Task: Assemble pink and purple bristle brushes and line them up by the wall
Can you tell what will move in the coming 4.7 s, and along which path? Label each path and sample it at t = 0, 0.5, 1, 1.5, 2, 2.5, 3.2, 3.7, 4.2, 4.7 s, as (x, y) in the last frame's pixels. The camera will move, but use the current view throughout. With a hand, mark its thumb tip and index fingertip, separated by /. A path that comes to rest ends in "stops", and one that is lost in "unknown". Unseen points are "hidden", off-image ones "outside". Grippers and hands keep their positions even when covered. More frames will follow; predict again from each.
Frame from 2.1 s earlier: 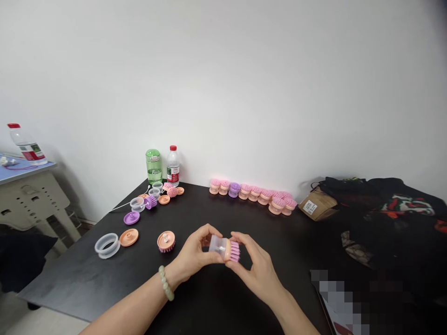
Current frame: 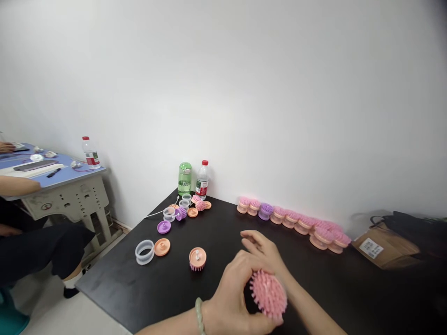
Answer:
pink bristle brush head: (268, 294) (245, 274) (239, 260) (247, 259) (246, 258) (247, 263) (247, 271) (251, 271) (247, 262) (246, 263)
clear plastic brush body: hidden (267, 271) (258, 259) (264, 264) (261, 262) (264, 269) (262, 274) (268, 278) (262, 268) (263, 270)
peach round cap: (192, 212) (190, 211) (221, 225) (286, 253) (274, 263) (277, 272) (275, 277) (282, 282) (274, 271) (276, 274)
left hand: (286, 323)/(274, 277) (248, 297)/(253, 272) (259, 276)/(249, 251) (260, 267)/(254, 251) (262, 271)/(254, 251) (267, 282)/(257, 260) (261, 265)/(254, 275) (270, 294)/(261, 264) (265, 278)/(256, 257) (264, 279)/(256, 258)
right hand: (244, 237)/(241, 235) (192, 220)/(187, 212) unknown

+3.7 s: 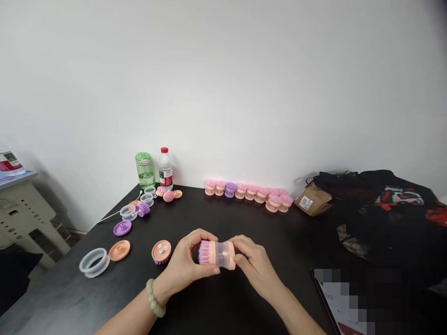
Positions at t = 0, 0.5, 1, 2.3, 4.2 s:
pink bristle brush head: (207, 253) (203, 246) (204, 246) (212, 245) (277, 196)
peach round cap: (232, 255) (226, 248) (227, 249) hidden hidden
left hand: (222, 269)/(216, 244) (218, 256)/(213, 238) (218, 257)/(213, 238) (215, 254)/(207, 234) unknown
right hand: (229, 252)/(225, 257) (231, 252)/(227, 226) (224, 261)/(223, 233) (213, 255)/(213, 239) (263, 202)/(269, 201)

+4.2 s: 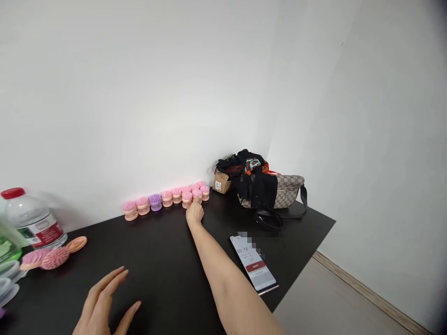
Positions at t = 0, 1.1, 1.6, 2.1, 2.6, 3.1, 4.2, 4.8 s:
pink bristle brush head: (197, 194) (187, 200) stops
pink bristle brush head: outside outside outside (134, 287) (142, 276) (155, 282) (142, 310) (150, 297)
clear plastic brush body: hidden hidden hidden (92, 324) (99, 316) (116, 316) outside outside
peach round cap: hidden outside (91, 305) (114, 274) stops
right hand: (189, 203)/(194, 200) (157, 287)/(155, 274) (164, 278)/(160, 267) (140, 303)/(136, 270) (142, 291)/(143, 268) (148, 303)/(141, 272) (143, 320)/(133, 297) (143, 313)/(144, 285)

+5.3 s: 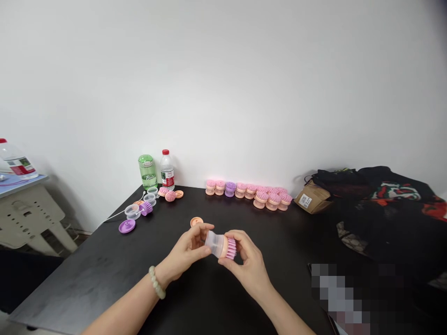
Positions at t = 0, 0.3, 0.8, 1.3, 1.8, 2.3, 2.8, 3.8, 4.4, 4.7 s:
pink bristle brush head: (229, 248) (227, 247) (226, 247) (228, 250) (223, 250) (170, 203) (185, 221) (199, 242) (200, 245) (202, 250)
clear plastic brush body: (214, 243) (213, 244) (211, 246) (215, 247) (214, 255) (177, 212) (196, 225) (213, 245) (213, 247) (209, 252)
peach round cap: (196, 221) (196, 221) (196, 221) (196, 221) (196, 221) (196, 221) (208, 232) (223, 248) (222, 249) (221, 254)
left hand: (212, 249)/(215, 228) (207, 246)/(212, 229) (214, 246)/(215, 240) (220, 265)/(222, 243) (217, 263)/(221, 248) (176, 210)/(174, 203) (192, 231)/(188, 217) (210, 257)/(205, 238) (210, 259)/(205, 244) (212, 270)/(213, 242)
right hand: (220, 256)/(224, 238) (220, 258)/(225, 236) (220, 257)/(225, 233) (222, 242)/(224, 239) (216, 251)/(222, 240) (203, 235)/(204, 219) (208, 242)/(203, 220) (219, 257)/(221, 236) (221, 259)/(219, 237) (219, 267)/(220, 239)

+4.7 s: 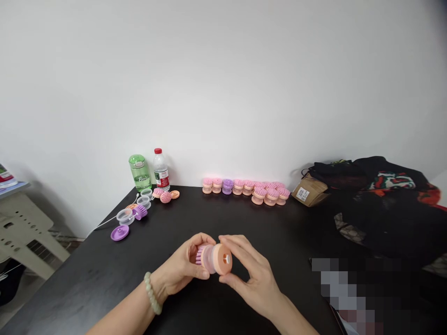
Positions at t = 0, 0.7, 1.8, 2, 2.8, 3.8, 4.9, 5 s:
pink bristle brush head: (202, 256) (201, 259) (198, 253) (197, 255) (197, 252) (204, 259) (225, 214) (233, 204)
clear plastic brush body: (210, 259) (208, 263) (212, 254) (214, 256) (214, 252) (218, 256) hidden hidden
peach round cap: (223, 260) (221, 262) (223, 253) (223, 254) (221, 251) (225, 256) (225, 224) (233, 212)
left hand: (214, 279)/(214, 247) (213, 288)/(215, 253) (217, 277)/(213, 246) (217, 278)/(214, 245) (217, 271)/(214, 240) (210, 263)/(217, 250) (200, 251)/(206, 224) (199, 249)/(205, 224)
right hand: (221, 275)/(221, 244) (229, 268)/(221, 264) (226, 270)/(221, 242) (224, 270)/(222, 242) (225, 263)/(228, 229) (222, 248)/(220, 252) (222, 224)/(228, 223) (230, 214)/(235, 214)

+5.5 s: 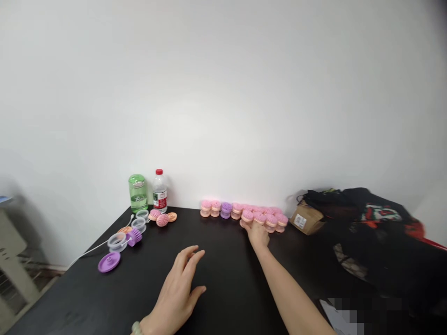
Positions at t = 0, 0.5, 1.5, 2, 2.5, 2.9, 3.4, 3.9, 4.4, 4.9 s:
purple bristle brush head: (134, 237) (133, 236) (226, 284) (238, 299) (246, 281) (241, 283) (238, 289) (238, 292) (238, 298) (239, 292)
clear plastic brush body: hidden hidden (203, 276) (213, 277) (219, 287) (223, 292) (221, 295) (222, 296) (222, 304) (224, 296)
left hand: (194, 283)/(204, 253) (141, 235)/(131, 222) (201, 291)/(206, 255) (212, 285)/(216, 258) (216, 300)/(219, 279) (230, 305)/(225, 282) (233, 308)/(226, 283) (234, 306)/(223, 286) (230, 296)/(225, 294) (226, 294)/(220, 273)
right hand: (245, 223)/(251, 225) (232, 247)/(237, 241) (225, 296)/(218, 260) (246, 314)/(225, 285) (248, 285)/(246, 273) (244, 291)/(243, 270) (239, 302)/(236, 272) (237, 306)/(236, 273) (238, 314)/(231, 279) (235, 300)/(232, 273)

